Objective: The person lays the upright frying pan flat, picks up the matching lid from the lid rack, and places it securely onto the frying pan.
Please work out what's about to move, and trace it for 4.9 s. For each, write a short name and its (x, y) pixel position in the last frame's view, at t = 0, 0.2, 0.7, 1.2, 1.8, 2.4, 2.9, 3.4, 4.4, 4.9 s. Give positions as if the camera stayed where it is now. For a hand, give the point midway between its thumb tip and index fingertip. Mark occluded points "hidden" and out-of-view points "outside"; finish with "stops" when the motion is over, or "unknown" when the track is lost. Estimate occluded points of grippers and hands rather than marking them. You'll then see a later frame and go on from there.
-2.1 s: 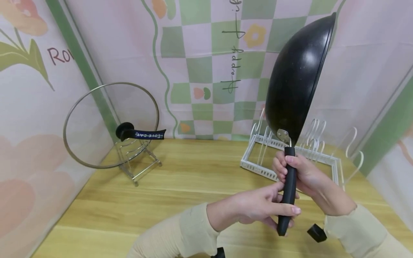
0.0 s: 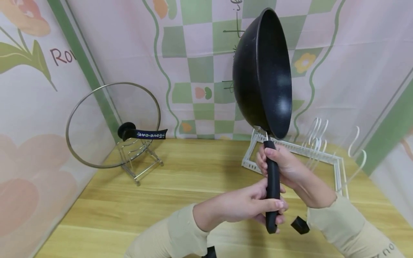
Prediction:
black frying pan: (264, 82) (261, 82) (254, 84) (247, 86) (238, 90) (227, 94) (223, 98) (219, 101) (213, 106) (209, 110)
left hand: (292, 197) (290, 197) (286, 199) (284, 198) (282, 205) (278, 206) (277, 207) (280, 209) (275, 209) (273, 209)
right hand: (272, 155) (269, 155) (263, 157) (260, 157) (254, 162) (247, 165) (245, 166) (244, 167) (239, 168) (237, 170)

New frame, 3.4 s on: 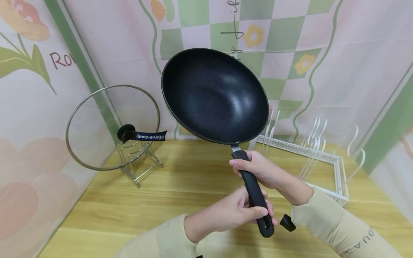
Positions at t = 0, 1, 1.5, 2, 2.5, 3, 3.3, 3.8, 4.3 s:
black frying pan: (217, 102) (211, 108) (207, 111) (204, 116) (203, 118) (203, 123) (202, 126) (203, 130) (205, 133)
left hand: (279, 209) (274, 209) (272, 209) (271, 210) (269, 211) (267, 215) (266, 216) (264, 218) (263, 219)
right hand: (243, 168) (238, 169) (236, 171) (233, 173) (232, 174) (231, 177) (230, 180) stops

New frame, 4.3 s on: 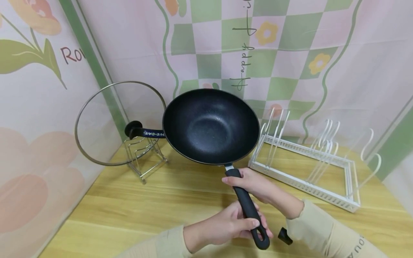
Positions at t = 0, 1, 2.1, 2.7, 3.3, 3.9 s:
black frying pan: (213, 132) (213, 135) (215, 138) (215, 141) (215, 143) (215, 145)
left hand: (271, 223) (267, 220) (264, 220) (263, 221) (263, 223) (263, 226)

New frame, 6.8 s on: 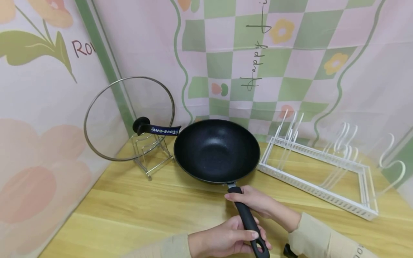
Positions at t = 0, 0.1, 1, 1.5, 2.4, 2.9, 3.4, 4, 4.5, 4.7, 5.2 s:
left hand: (269, 232) (269, 232) (273, 230) (275, 229) (277, 228) (280, 229) (282, 230) (286, 226) (286, 224) (285, 221) (282, 220)
right hand: (240, 200) (240, 200) (243, 198) (243, 198) (244, 198) (246, 198) (247, 198) (250, 198) (251, 197) (252, 196) (248, 196)

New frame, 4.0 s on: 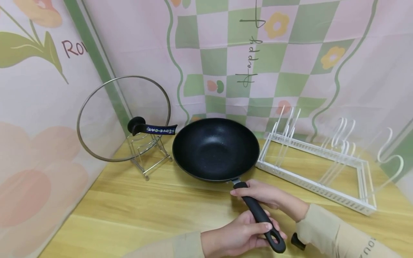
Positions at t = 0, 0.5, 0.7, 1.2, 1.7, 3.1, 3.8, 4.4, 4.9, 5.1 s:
left hand: (282, 224) (283, 222) (282, 219) (279, 218) (269, 218) (224, 175) (198, 157) (171, 145) (162, 141) (162, 141)
right hand: (246, 196) (248, 195) (249, 195) (245, 195) (252, 195) (255, 194) (241, 173) (216, 149) (201, 137) (195, 135)

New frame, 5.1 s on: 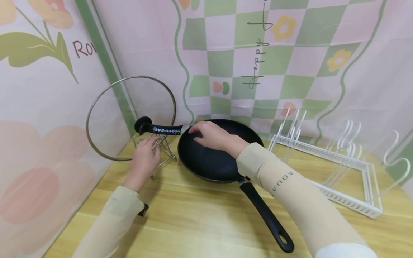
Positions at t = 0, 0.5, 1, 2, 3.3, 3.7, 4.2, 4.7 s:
left hand: (168, 141) (167, 141) (166, 140) (166, 140) (160, 143) (161, 145) (162, 146) (162, 148)
right hand: (201, 136) (186, 131) (176, 128) (172, 129) (173, 133) (174, 134) (176, 136) (176, 138)

